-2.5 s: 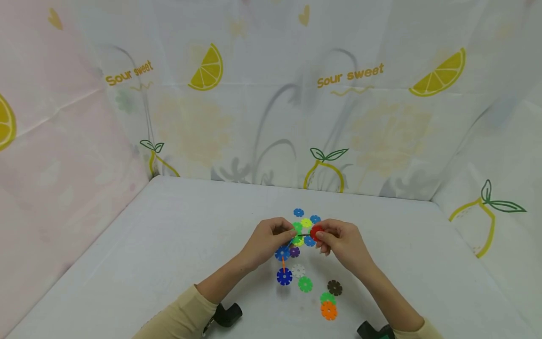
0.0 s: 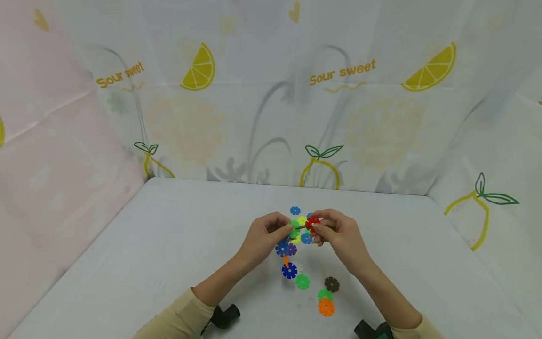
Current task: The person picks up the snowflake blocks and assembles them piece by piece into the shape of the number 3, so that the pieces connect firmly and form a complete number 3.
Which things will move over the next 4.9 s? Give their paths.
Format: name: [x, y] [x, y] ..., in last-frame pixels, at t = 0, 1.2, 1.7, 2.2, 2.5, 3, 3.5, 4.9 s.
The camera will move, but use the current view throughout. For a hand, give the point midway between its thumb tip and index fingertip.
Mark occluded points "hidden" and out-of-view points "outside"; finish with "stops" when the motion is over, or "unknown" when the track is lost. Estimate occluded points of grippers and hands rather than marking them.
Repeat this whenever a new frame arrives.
multicolored snowflake block chain: [284, 249] [279, 256] [275, 256] [271, 253] [271, 253] [272, 254] [271, 257] [275, 263]
red snowflake block: [313, 224] [300, 232] [291, 224] [288, 223] [289, 223] [289, 225] [290, 226] [295, 234]
green snowflake block: [302, 281] [302, 281] [302, 281] [302, 281] [300, 282] [299, 281] [299, 257] [305, 233]
right hand: [307, 222] [298, 236] [294, 255] [293, 283] [292, 287] [295, 281] [294, 259] [302, 241]

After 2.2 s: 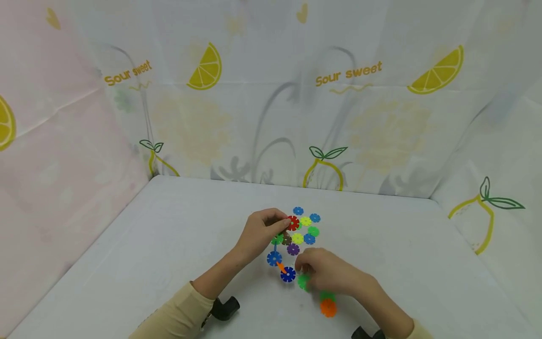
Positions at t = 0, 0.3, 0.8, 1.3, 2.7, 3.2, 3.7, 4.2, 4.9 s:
multicolored snowflake block chain: [275, 252] [275, 252] [276, 254] [274, 257] [279, 262] [279, 262] [281, 266] stops
red snowflake block: [292, 223] [293, 223] [293, 225] [294, 226] [299, 234] stops
green snowflake block: [303, 281] [303, 281] [302, 281] [302, 257] [309, 233] stops
left hand: [286, 223] [286, 224] [286, 224] [288, 226] [293, 233] stops
right hand: [296, 283] [295, 287] [299, 280] [298, 259] [306, 241] [306, 242] [306, 243] [305, 241] [317, 267]

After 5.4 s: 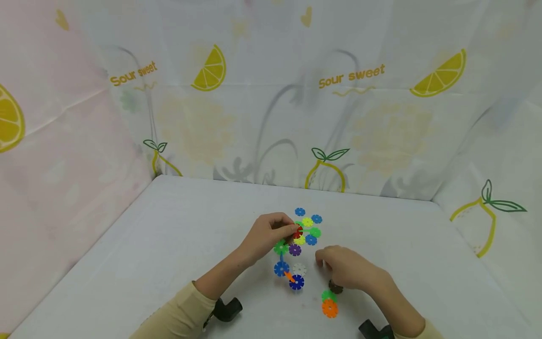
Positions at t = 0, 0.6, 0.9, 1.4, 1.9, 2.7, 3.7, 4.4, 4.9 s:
brown snowflake block: [335, 287] [334, 288] [331, 286] [331, 280] [331, 274] [319, 246] [321, 231] stops
right hand: [321, 274] [322, 280] [322, 282] [326, 284] [328, 280] [311, 251] [313, 230] stops

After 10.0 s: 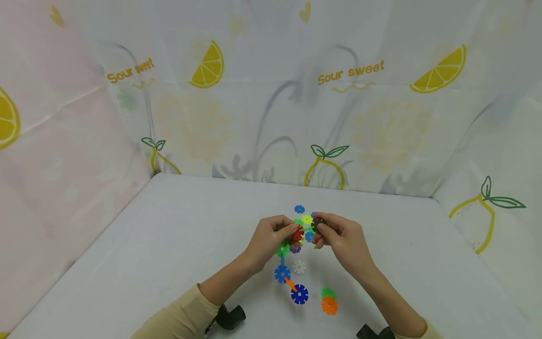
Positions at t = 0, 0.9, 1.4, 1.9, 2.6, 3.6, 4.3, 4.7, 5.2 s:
multicolored snowflake block chain: [283, 262] [279, 261] [280, 263] [283, 257] [286, 253] [286, 258] [285, 262] [286, 252] [292, 251]
right hand: [310, 222] [310, 225] [309, 227] [313, 223] [316, 226] [314, 233] [310, 234] [315, 224] [320, 222]

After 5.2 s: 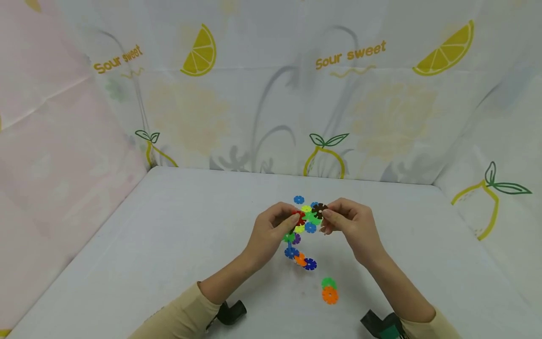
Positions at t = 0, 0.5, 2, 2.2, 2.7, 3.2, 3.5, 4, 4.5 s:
multicolored snowflake block chain: [290, 245] [300, 262] [274, 250] [275, 250] [275, 252] [276, 252] [276, 252] [276, 256] [279, 262]
red snowflake block: [299, 218] [296, 240] [273, 224] [274, 225] [276, 228] [277, 229] [277, 230] [279, 232] [282, 236]
green snowflake block: [310, 217] [303, 232] [281, 214] [281, 215] [284, 219] [284, 220] [285, 221] [287, 222] [290, 228]
brown snowflake block: [319, 211] [310, 223] [287, 207] [288, 208] [290, 211] [292, 213] [292, 214] [294, 216] [300, 221]
green snowflake block: [329, 282] [329, 282] hidden hidden hidden [315, 252] [316, 247] [314, 222] [311, 221]
orange snowflake block: [330, 295] [330, 295] [329, 290] [329, 289] [323, 275] [316, 259] [318, 255] [325, 262] [325, 262]
left hand: [296, 217] [302, 222] [279, 205] [280, 207] [283, 209] [284, 210] [285, 211] [287, 213] [292, 218]
right hand: [319, 215] [309, 225] [323, 283] [322, 281] [316, 268] [314, 255] [312, 250] [309, 227] [309, 231]

